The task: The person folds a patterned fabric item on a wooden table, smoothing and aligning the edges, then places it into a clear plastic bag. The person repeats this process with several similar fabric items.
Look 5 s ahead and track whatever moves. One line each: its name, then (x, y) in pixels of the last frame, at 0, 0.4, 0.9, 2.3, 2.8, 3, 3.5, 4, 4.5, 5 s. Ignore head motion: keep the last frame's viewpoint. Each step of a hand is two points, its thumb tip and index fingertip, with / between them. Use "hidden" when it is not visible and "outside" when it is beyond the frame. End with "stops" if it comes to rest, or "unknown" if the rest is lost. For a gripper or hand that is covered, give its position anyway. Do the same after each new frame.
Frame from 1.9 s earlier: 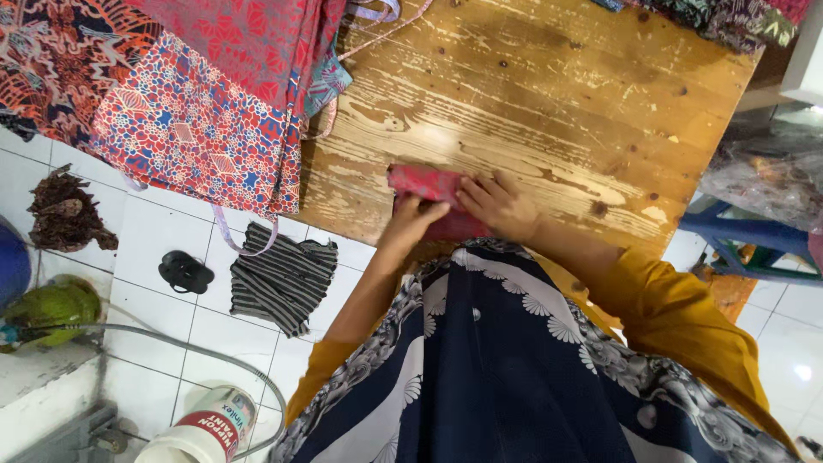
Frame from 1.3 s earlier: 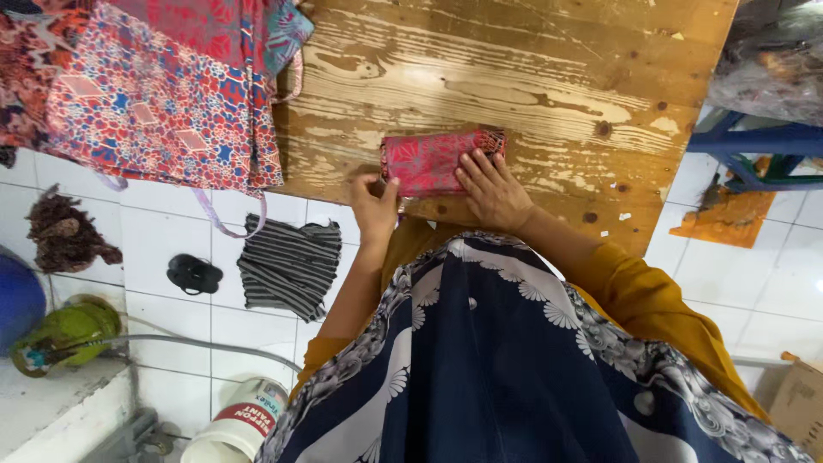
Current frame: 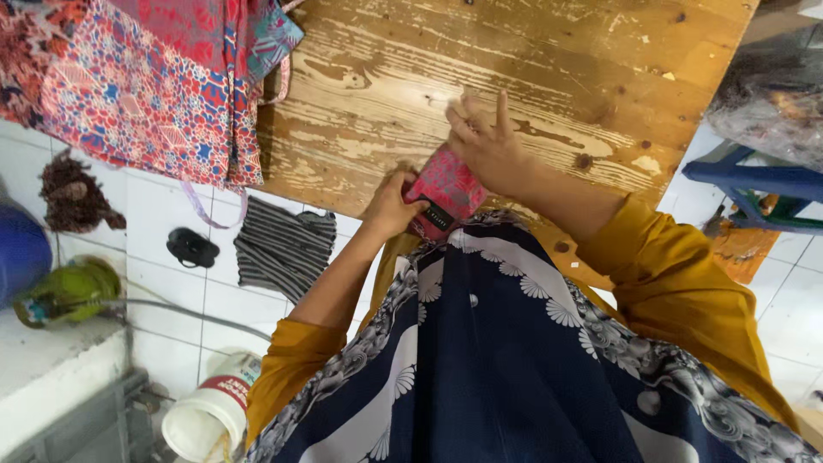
folded pink patterned fabric bag: (446, 190) (485, 206) (505, 206) (578, 75) outside outside outside (603, 5) outside outside
left hand: (429, 205)/(415, 176) (447, 222)/(439, 216) (456, 197)/(460, 193) (522, 56)/(548, 36) (540, 23)/(559, 4) (550, 2)/outside (603, 29)/outside (596, 38)/(624, 4) (609, 22)/outside (638, 6)/outside
right hand: (478, 162)/(453, 135) (510, 187)/(506, 177) (536, 203)/(517, 174) (617, 89)/(612, 76) (629, 57)/(636, 22) (635, 48)/(634, 35) (632, 44)/(643, 34) outside outside outside

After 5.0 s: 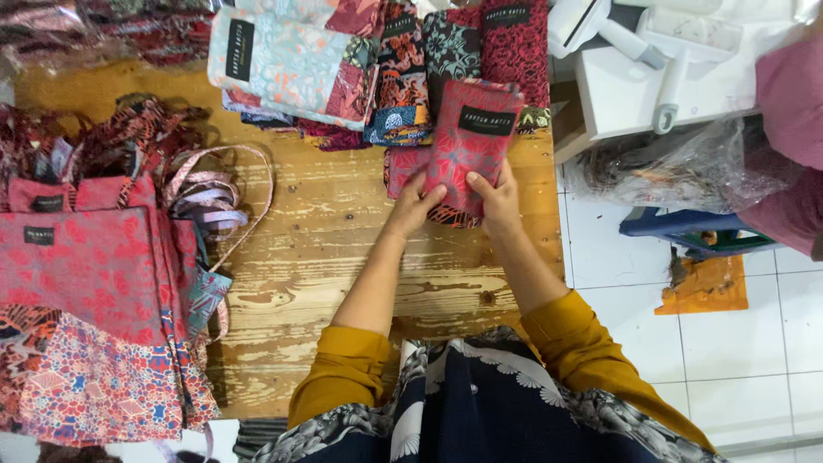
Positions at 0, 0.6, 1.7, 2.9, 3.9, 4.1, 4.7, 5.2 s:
folded pink fabric bundle with black label: (471, 149) (417, 258) (338, 318) (343, 316) (330, 328) (334, 328) (383, 267) (439, 140)
left hand: (447, 190)/(442, 164) (406, 305)/(406, 258) (357, 361)/(327, 334) (342, 368)/(316, 333) (357, 370)/(342, 348) (332, 369)/(296, 370) (357, 298)/(321, 272) (395, 155)/(384, 142)
right hand: (468, 176)/(478, 149) (459, 227)/(460, 207) (372, 331)/(359, 323) (384, 339)/(356, 332) (353, 302)/(350, 269) (356, 303)/(350, 272) (422, 239)/(417, 222) (481, 137)/(502, 113)

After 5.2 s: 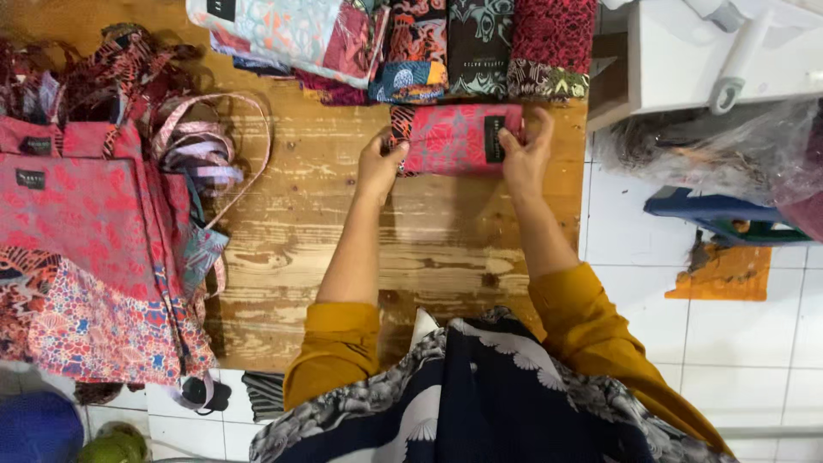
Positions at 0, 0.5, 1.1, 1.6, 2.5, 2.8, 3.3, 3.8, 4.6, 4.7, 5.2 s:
folded pink fabric bundle with black label: (455, 139) (438, 144) (436, 154) (442, 147) (447, 151) (449, 153) (450, 164) (447, 158) stops
pink patchwork tote bag: (71, 264) (71, 264) (71, 264) (71, 264) (71, 264) (71, 264) (71, 264) (71, 264) (71, 264) (71, 264) (90, 292)
left hand: (407, 151)/(397, 134) (393, 158)/(374, 153) (393, 167)/(381, 163) (405, 163)/(399, 156) (405, 149)/(387, 125) (416, 159)/(410, 142) (421, 175)/(421, 139) (430, 170)/(418, 121) (220, 348)/(198, 336) (192, 365)/(172, 357) (185, 358)/(205, 355)
right hand: (501, 139)/(526, 115) (484, 153)/(473, 123) (456, 183)/(468, 133) (461, 181)/(472, 132) (467, 182)/(476, 136) (469, 185)/(472, 138) (472, 190)/(477, 136) (480, 199)/(490, 147) (252, 269)/(243, 247) (213, 241)/(216, 226) (196, 263)/(204, 239)

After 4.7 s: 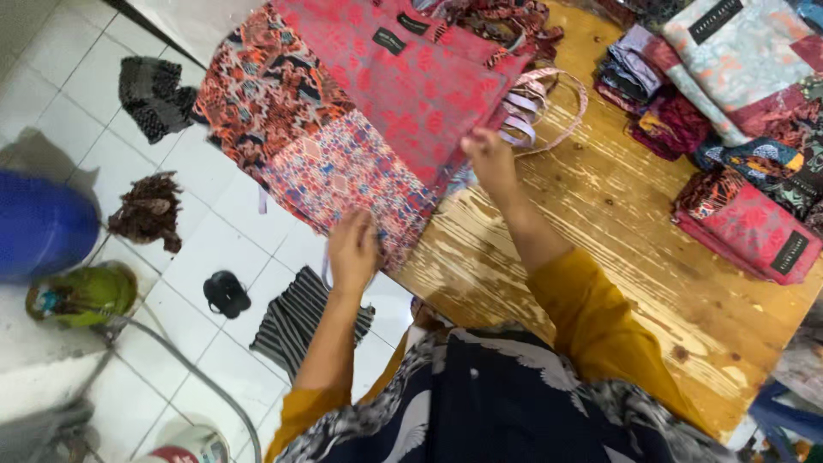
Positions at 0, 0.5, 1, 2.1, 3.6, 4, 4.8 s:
pink patchwork tote bag: (350, 118) (344, 115) (377, 124) (586, 290) (549, 280) (563, 273) (562, 275)
left hand: (366, 233)/(359, 214) (332, 225)/(346, 235) (268, 130)/(257, 137) (451, 264)/(447, 240) (534, 89)/(538, 65) (493, 192)/(501, 165) (442, 295)/(453, 257)
right hand: (465, 147)/(471, 137) (430, 154)/(446, 141) (484, 187)/(486, 179) (679, 334)/(686, 324) (636, 335)/(642, 335) (644, 321)/(648, 324) (564, 374)/(583, 350)

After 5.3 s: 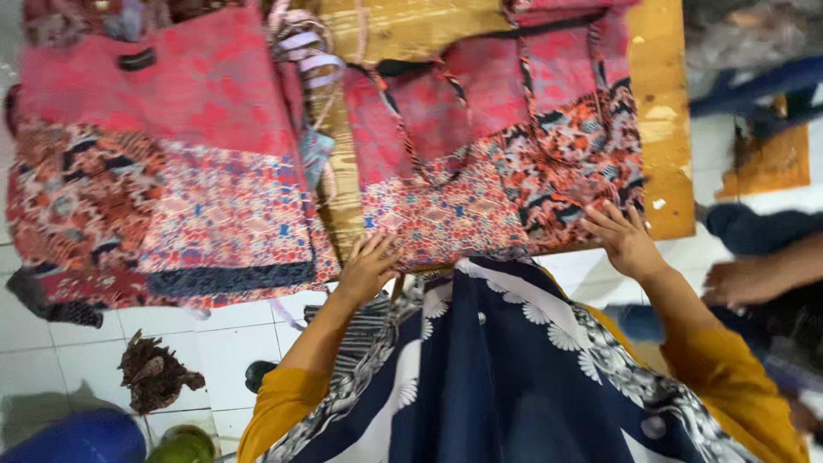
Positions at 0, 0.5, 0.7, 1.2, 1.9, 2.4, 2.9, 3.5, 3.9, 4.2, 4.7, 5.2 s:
pink patchwork tote bag: (495, 144) (493, 149) (491, 141) (482, 137) (480, 152) (486, 146) (480, 146) (453, 160) (432, 134) (443, 148) (441, 146) (440, 136)
left hand: (391, 268)/(400, 247) (391, 178)/(373, 149) (380, 137)/(372, 136) (353, 147)/(351, 150) (422, 147)/(421, 139) (397, 159)/(388, 149) (391, 166)/(385, 150) (370, 224)/(357, 228) (402, 257)/(398, 263) (419, 253)/(416, 257) (414, 237)/(406, 239) (429, 237)/(425, 221)
right hand: (600, 241)/(583, 222) (624, 142)/(620, 132) (605, 95)/(599, 90) (562, 62)/(560, 56) (560, 79)/(569, 77) (567, 70)/(572, 48) (553, 115)/(553, 83) (493, 119)/(473, 88) (421, 147)/(407, 124) (452, 209)/(428, 184) (509, 254)/(480, 239) (496, 182)/(490, 191)

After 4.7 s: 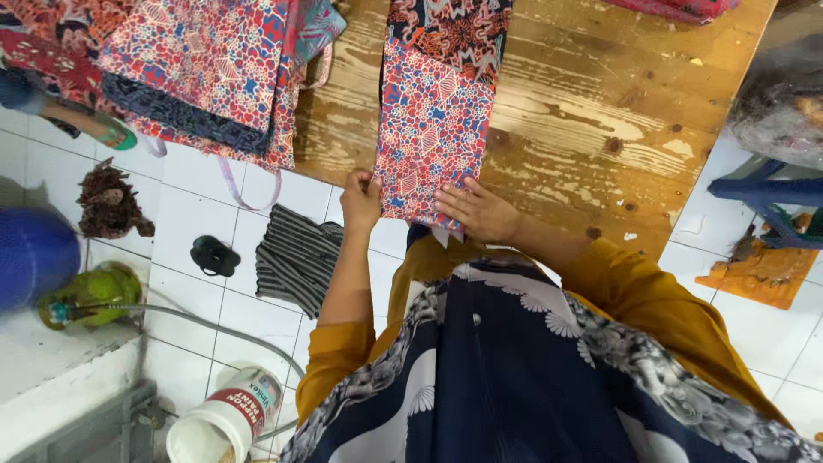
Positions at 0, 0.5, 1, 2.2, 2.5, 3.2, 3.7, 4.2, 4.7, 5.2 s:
pink patchwork tote bag: (437, 103) (441, 93) (444, 103) (463, 95) (458, 108) (460, 94) (458, 125) (457, 129) (453, 147) (452, 165)
left hand: (376, 181)/(368, 180) (389, 187)/(394, 171) (402, 172)/(394, 166) (421, 155)/(402, 133) (429, 140)/(457, 117) (425, 152)/(464, 80) (429, 158)/(430, 108) (424, 143)/(440, 114) (437, 158)/(436, 138) (416, 178)/(403, 151)
right hand: (458, 236)/(437, 210) (477, 162)/(469, 170) (477, 182)/(478, 159) (472, 164)/(478, 129) (485, 112)/(482, 72) (501, 60)/(509, 12) (513, 118)/(495, 108) (504, 129)/(494, 116) (478, 141)/(469, 124) (480, 201)/(467, 180)

